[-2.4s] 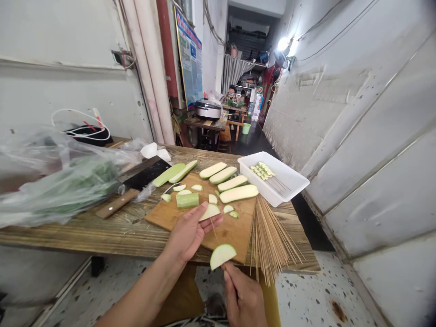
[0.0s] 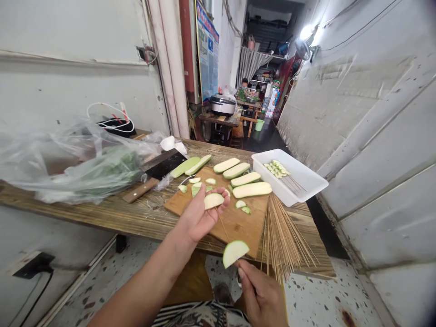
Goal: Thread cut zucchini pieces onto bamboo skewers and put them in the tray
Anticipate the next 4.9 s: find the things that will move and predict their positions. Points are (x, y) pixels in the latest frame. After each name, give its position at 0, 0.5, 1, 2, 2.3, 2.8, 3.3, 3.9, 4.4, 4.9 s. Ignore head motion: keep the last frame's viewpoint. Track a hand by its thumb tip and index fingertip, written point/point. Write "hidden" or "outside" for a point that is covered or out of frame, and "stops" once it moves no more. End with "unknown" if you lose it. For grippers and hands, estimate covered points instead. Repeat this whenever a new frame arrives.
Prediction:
bamboo skewer with zucchini slice: (234, 253) (241, 252) (242, 253) (244, 260) (243, 260) (242, 259) (241, 257) (241, 250) (242, 249) (244, 240)
half-moon zucchini slice: (213, 201) (218, 203) (220, 206) (221, 210) (221, 211) (222, 212) (223, 213) (227, 215) (232, 216) (241, 224)
left hand: (205, 185)/(219, 189) (211, 187)/(224, 192) (213, 189)/(227, 194) (217, 193)/(230, 199) (217, 194)/(230, 200) (218, 195)/(229, 200) (218, 195)/(232, 201) (217, 197)/(237, 205) (222, 199)/(239, 206) (233, 205)/(251, 211)
right hand: (242, 275)/(231, 262) (249, 277)/(240, 258) (248, 278)/(241, 258) (252, 284)/(240, 269) (251, 284)/(240, 270) (248, 282)/(238, 267) (247, 281)/(237, 267) (248, 276)/(238, 259) (251, 273)/(239, 259) (251, 260)/(240, 250)

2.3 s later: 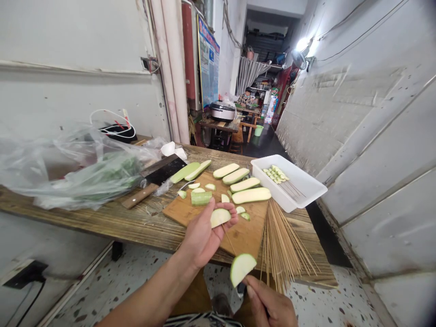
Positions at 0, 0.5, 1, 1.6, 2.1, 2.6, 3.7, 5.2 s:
bamboo skewer with zucchini slice: (242, 268) (241, 267) (240, 265) (240, 258) (241, 256) (243, 247) (245, 253) (232, 258)
half-moon zucchini slice: (220, 217) (221, 218) (221, 219) (226, 222) (230, 223) (240, 230) hidden (167, 197)
left hand: (216, 200)/(229, 206) (217, 201)/(228, 207) (217, 201)/(231, 207) (216, 203)/(236, 211) (221, 205)/(237, 213) (232, 211)/(249, 217) (191, 196)/(190, 184) (209, 200)/(220, 198)
right hand: (249, 293)/(239, 278) (247, 291)/(237, 275) (246, 290)/(236, 275) (246, 285)/(237, 267) (250, 282)/(238, 267) (250, 268)/(239, 258) (252, 271)/(243, 268) (240, 278)/(230, 280)

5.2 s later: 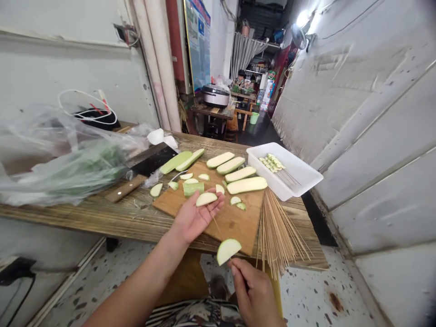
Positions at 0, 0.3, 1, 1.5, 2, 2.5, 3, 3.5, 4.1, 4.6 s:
bamboo skewer with zucchini slice: (228, 250) (227, 250) (230, 249) (230, 247) (230, 246) (229, 246) (233, 239) (243, 242) (234, 242) (194, 241)
half-moon zucchini slice: (206, 198) (206, 198) (209, 198) (212, 200) (214, 202) (214, 204) (223, 210) (233, 209) (222, 213) (180, 222)
left hand: (202, 191)/(214, 189) (201, 192)/(213, 189) (205, 190)/(217, 189) (207, 193)/(220, 191) (210, 194)/(221, 193) (211, 196)/(222, 196) (214, 199)/(234, 200) (226, 208)/(228, 201) (219, 207)/(224, 203) (177, 221)/(182, 217)
right hand: (236, 269)/(226, 272) (234, 270)/(224, 269) (237, 270)/(227, 270) (237, 268)/(226, 269) (236, 268)/(226, 256) (235, 268)/(225, 256) (238, 261)/(229, 253) (252, 254)/(247, 265) (245, 253)/(241, 263) (206, 246)/(202, 258)

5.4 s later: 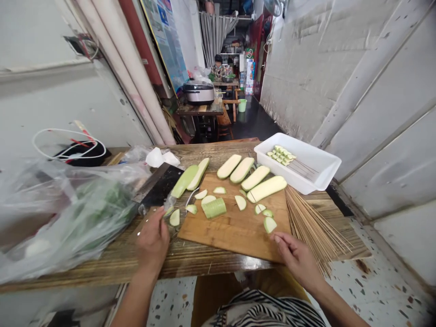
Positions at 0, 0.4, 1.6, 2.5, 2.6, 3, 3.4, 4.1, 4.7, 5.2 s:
bamboo skewer with zucchini slice: (270, 224) (262, 229) (316, 271) outside outside outside (315, 262) (288, 244) (289, 250) (266, 258)
half-moon zucchini slice: (174, 217) (176, 215) (114, 314) (373, 235) (378, 233) hidden hidden hidden hidden hidden
left hand: (164, 222)/(165, 210) (181, 223)/(175, 224) (121, 294)/(118, 300) (401, 241)/(378, 225) (389, 216)/(366, 204) (353, 245)/(359, 225) (223, 237)/(219, 217) (227, 208)/(225, 196) (232, 209)/(230, 191) (217, 210)/(229, 201)
right hand: (274, 238)/(269, 239) (270, 244)/(262, 242) (330, 298)/(316, 286) outside outside outside/(431, 287) (330, 287)/(316, 278) (300, 259)/(291, 259) (303, 266)/(292, 266) (280, 272)/(271, 276)

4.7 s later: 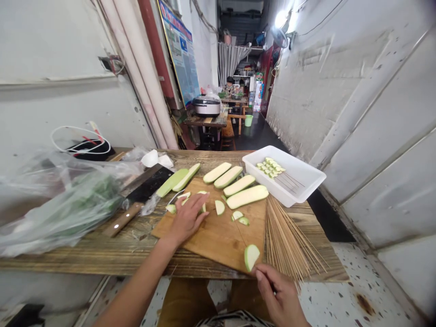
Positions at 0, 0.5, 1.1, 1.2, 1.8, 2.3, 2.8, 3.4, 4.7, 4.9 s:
bamboo skewer with zucchini slice: (251, 257) (225, 261) (224, 266) (225, 266) (227, 269) (229, 271) (229, 272) (227, 271) (228, 275) (228, 275)
half-moon zucchini slice: hidden (197, 212) (195, 218) (195, 218) (198, 219) (201, 222) (204, 225) (205, 229) (211, 230) (211, 231)
left hand: (207, 211)/(207, 193) (188, 209)/(201, 201) (186, 213)/(198, 204) (187, 213)/(197, 204) (190, 214)/(199, 208) (196, 216)/(204, 211) (200, 220)/(209, 213) (200, 221)/(209, 218) (205, 223)/(214, 223) (206, 223)/(215, 224)
right hand: (259, 274)/(251, 274) (234, 277)/(226, 281) (232, 282)/(226, 287) (232, 282)/(226, 288) (234, 285)/(228, 290) (236, 287)/(231, 300) (235, 287)/(231, 298) (236, 289)/(231, 302) (236, 295)/(229, 304) (236, 295)/(229, 303)

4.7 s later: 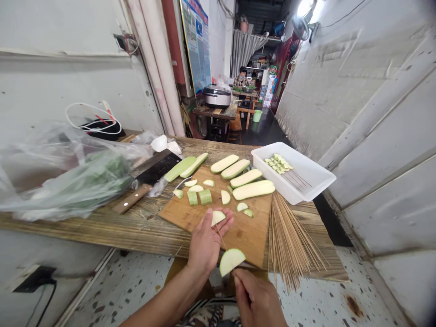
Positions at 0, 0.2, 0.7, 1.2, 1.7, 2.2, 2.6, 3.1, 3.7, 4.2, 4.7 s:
bamboo skewer with zucchini slice: (232, 261) (232, 261) (233, 257) (233, 259) (237, 255) (256, 240) (259, 240) (260, 239) (257, 241) (256, 244) (255, 246)
half-moon zucchini slice: (218, 217) (218, 218) (223, 224) (220, 225) (233, 239) (251, 225) (253, 225) (255, 225) (251, 227) (249, 229) (249, 231)
left hand: (213, 210)/(221, 210) (214, 210)/(222, 211) (218, 215)/(227, 216) (216, 214)/(224, 211) (227, 225)/(237, 225) (207, 210)/(208, 203) (197, 203)/(196, 189) (212, 200)/(214, 187) (214, 200)/(217, 185) (216, 198)/(216, 181) (217, 202)/(219, 188)
right hand: (239, 280)/(231, 287) (239, 281)/(231, 287) (240, 278)/(231, 280) (242, 279)/(233, 285) (244, 276)/(233, 276) (264, 254)/(257, 265) (270, 252)/(266, 261) (269, 250)/(264, 260) (266, 253)/(261, 264) (263, 257)/(256, 268) (262, 258)/(256, 269)

